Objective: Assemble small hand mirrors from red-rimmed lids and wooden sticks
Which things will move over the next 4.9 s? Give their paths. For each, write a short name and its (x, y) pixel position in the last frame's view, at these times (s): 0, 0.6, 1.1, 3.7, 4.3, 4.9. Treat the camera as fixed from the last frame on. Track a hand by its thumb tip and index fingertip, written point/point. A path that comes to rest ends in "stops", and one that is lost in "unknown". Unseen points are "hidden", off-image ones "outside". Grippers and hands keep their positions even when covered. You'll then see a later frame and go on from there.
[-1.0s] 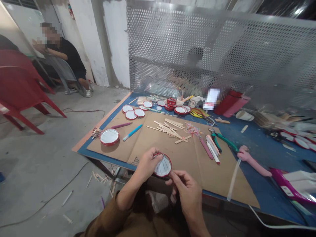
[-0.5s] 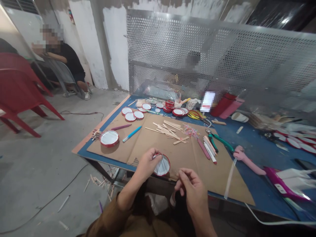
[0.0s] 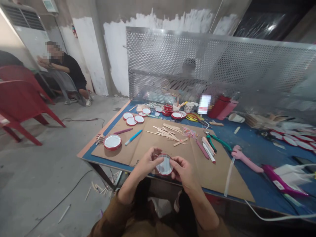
red-rimmed round lid with white centre: (164, 165) (166, 161) (162, 148) (148, 145) stops
blue craft knife: (134, 137) (134, 137) (134, 137) (158, 128) (193, 145) (190, 160)
left hand: (165, 158)/(162, 153) (165, 157)/(162, 154) (159, 159)/(160, 164) (170, 148)/(169, 148) (170, 153)/(168, 158) (170, 154)/(169, 159)
right hand: (168, 159)/(169, 163) (173, 158)/(173, 162) (167, 145)/(168, 149) (153, 126)/(151, 124) (192, 140)/(190, 142) (180, 150)/(179, 149)

